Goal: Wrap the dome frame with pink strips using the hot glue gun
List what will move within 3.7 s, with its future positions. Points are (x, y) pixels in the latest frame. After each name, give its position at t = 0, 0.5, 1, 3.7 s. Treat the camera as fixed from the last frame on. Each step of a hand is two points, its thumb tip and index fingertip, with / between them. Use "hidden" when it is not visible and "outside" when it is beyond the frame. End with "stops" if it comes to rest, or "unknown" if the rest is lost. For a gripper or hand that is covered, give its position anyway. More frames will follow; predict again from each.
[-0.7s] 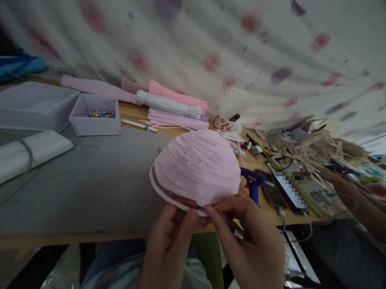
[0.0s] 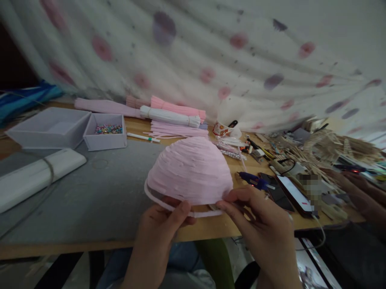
pink strip-wrapped dome frame: (190, 175) (188, 173) (191, 169) (211, 170)
blue hot glue gun: (255, 181) (255, 181) (255, 181) (284, 259)
left hand: (189, 200)/(185, 206) (184, 196)/(173, 199) (181, 193)/(170, 191) (194, 194)/(185, 196)
right hand: (220, 201)/(225, 205) (227, 196)/(227, 202) (234, 193)/(232, 198) (269, 255)/(248, 245)

